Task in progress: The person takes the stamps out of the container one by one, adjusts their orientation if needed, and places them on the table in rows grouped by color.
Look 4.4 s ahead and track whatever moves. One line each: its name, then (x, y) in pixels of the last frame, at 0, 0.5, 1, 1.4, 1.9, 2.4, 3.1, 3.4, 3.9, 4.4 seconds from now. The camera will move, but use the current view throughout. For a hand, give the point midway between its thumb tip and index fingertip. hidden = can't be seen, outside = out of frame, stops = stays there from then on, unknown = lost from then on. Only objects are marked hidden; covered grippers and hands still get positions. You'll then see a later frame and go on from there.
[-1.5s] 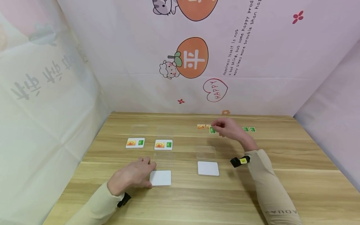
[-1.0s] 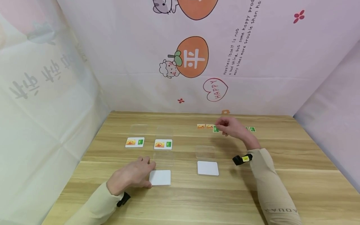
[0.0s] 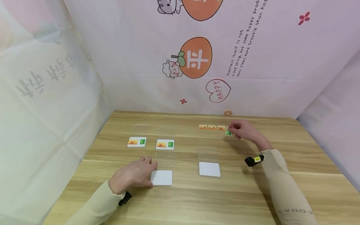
green stamp: (228, 133) (236, 132) (240, 130) (244, 128) (252, 128) (254, 129) (261, 131) stops
right hand: (232, 130) (239, 129) (243, 127) (247, 126) (254, 126) (256, 127) (263, 129) (264, 130) stops

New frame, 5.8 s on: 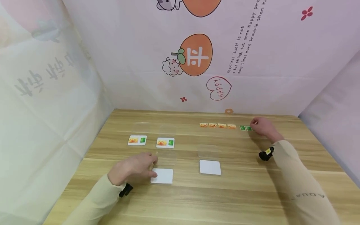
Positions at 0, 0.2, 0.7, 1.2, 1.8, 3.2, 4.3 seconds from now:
left hand: (159, 172) (161, 168) (164, 157) (165, 149) (169, 141) (163, 140) (163, 142)
right hand: (254, 126) (251, 126) (241, 124) (232, 127) (218, 129) (185, 135) (172, 141)

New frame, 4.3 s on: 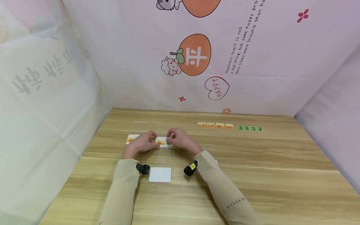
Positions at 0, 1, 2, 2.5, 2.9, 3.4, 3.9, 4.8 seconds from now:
orange stamp: (160, 142) (160, 142) (160, 142) (160, 140) (162, 137) (167, 132) (170, 131) (178, 125)
right hand: (170, 140) (167, 142) (168, 141) (169, 138) (171, 136) (175, 132) (178, 130) (186, 126)

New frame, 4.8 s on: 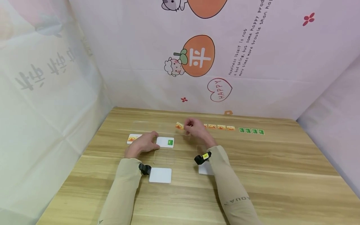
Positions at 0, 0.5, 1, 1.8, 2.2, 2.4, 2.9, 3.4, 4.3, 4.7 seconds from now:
orange stamp: (179, 126) (184, 125) (187, 128) (192, 128) (194, 127) stops
right hand: (188, 127) (193, 125) (196, 128) (200, 127) (202, 125) (201, 125) (201, 124) (202, 124) (195, 123) (191, 127)

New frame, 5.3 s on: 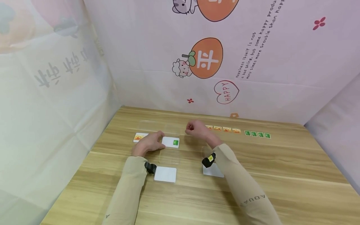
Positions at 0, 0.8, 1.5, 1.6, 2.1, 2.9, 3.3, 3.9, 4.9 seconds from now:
right hand: (190, 131) (182, 138) stops

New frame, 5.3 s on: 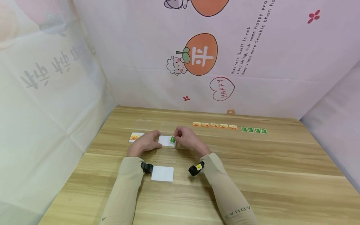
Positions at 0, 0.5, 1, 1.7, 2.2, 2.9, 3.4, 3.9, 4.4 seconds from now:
green stamp: (173, 139) (174, 139) (176, 137) (181, 133) (184, 131) (188, 130) (191, 128) (193, 126) (197, 129)
right hand: (178, 138) (179, 137) (182, 135) (186, 132) (190, 129) (193, 127) (197, 126) (199, 125) (203, 127)

